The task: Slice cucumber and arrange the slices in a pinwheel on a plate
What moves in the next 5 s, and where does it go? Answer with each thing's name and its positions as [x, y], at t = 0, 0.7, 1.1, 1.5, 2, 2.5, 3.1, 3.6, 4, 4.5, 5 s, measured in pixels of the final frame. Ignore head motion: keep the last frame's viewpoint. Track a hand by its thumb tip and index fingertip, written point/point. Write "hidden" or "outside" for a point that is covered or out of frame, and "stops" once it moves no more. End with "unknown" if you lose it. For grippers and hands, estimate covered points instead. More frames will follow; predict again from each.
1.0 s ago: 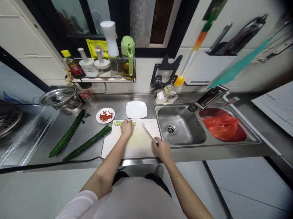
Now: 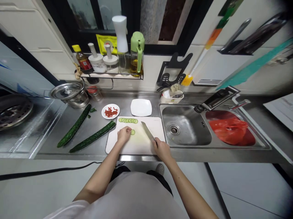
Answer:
kitchen knife: [148, 133] [139, 139] [139, 139] [139, 138] [139, 139] [140, 139] [139, 139] [139, 139] [139, 140] [139, 139] [141, 141]
right hand: [154, 141]/[154, 141] [147, 145]/[148, 146] [147, 146]/[147, 146] [147, 146]/[147, 146] [148, 147]/[145, 145] [147, 147]/[146, 146] [148, 148]/[146, 147] [148, 149]/[146, 148] [148, 149]/[146, 148] [148, 149]/[146, 147] [149, 149]/[148, 149]

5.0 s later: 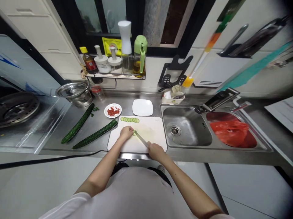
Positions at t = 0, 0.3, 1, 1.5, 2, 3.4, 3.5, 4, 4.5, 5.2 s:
kitchen knife: [142, 139] [144, 141] [146, 136] [147, 136] [149, 135] [149, 135] [149, 135] [142, 136] stops
cucumber slice: [135, 133] [134, 132] [123, 124] stops
cucumber slice: [137, 120] [137, 120] [137, 120] [137, 120] [137, 120] [135, 126] [135, 128] [133, 130] stops
left hand: [131, 132]/[133, 131] [131, 131]/[131, 131] [120, 124]/[121, 124] [125, 123]/[125, 122] [136, 121]/[135, 119] [133, 126]/[134, 125] [133, 128]/[134, 126] [129, 128]/[131, 127] stops
right hand: [150, 148]/[149, 147] [151, 148]/[151, 149] [153, 143]/[153, 145] [153, 143]/[153, 144] [155, 143]/[155, 144] [154, 142]/[154, 143] [155, 143]/[154, 144] [149, 145]/[149, 145] stops

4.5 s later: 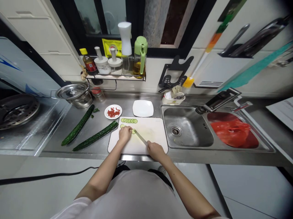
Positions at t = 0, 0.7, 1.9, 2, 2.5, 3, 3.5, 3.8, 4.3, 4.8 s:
cucumber slice: [134, 131] [134, 131] [134, 131] [134, 131] [134, 132] [134, 132] [134, 132] [135, 132] [133, 132] [123, 129]
left hand: [130, 131]/[132, 130] [130, 131]/[132, 129] [130, 131]/[131, 129] [130, 131]/[131, 130] [130, 131]/[133, 130] [130, 130]/[133, 129] [130, 131]/[133, 130] [132, 131]/[133, 130] [130, 131]/[130, 131] [121, 129]/[122, 129]

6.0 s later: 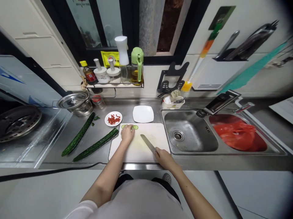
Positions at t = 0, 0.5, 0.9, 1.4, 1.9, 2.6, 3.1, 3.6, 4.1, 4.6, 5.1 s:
kitchen knife: [148, 144] [150, 144] [150, 143] [144, 145] [143, 144] [143, 144] [145, 147] [145, 148] [143, 146] stops
cucumber slice: [136, 127] [136, 127] [138, 134] [136, 138] stops
left hand: [133, 128]/[133, 126] [134, 128]/[135, 126] [134, 133]/[136, 132] [132, 136]/[134, 135] stops
right hand: [156, 152]/[155, 153] [157, 153]/[157, 154] [157, 153]/[157, 154] [152, 153]/[151, 154] [150, 152]/[150, 152] [152, 154]/[149, 152] [154, 157]/[152, 156] [154, 159]/[152, 157] [152, 155]/[150, 154] stops

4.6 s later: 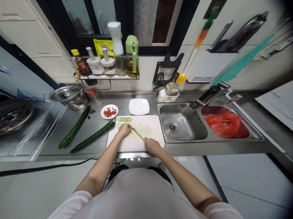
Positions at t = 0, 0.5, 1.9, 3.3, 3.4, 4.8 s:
kitchen knife: [139, 136] [139, 136] [141, 137] [145, 134] stops
cucumber slice: [133, 130] [133, 130] [134, 131] [120, 130] stops
left hand: [129, 129]/[132, 128] [130, 129]/[132, 129] [131, 130]/[133, 129] [118, 130]/[118, 129] [117, 130]/[117, 130] [129, 120]/[129, 118]
right hand: [148, 143]/[146, 143] [148, 143]/[145, 143] [149, 144]/[148, 143] [153, 142]/[153, 143] stops

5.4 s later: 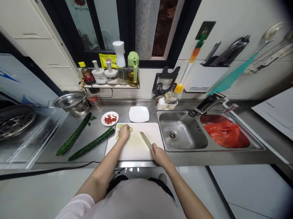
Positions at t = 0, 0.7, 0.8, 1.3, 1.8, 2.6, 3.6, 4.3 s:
kitchen knife: [146, 141] [140, 144] stops
cucumber slice: [131, 130] [131, 137] stops
left hand: [128, 130]/[130, 128] [128, 135]/[130, 135] [128, 136]/[130, 135] [128, 135]/[130, 135] [128, 135]/[130, 135] [128, 136]/[130, 135] stops
right hand: [152, 149]/[152, 148] [147, 151]/[147, 150] [146, 151]/[146, 150] [145, 151]/[145, 150] [145, 153]/[143, 150] stops

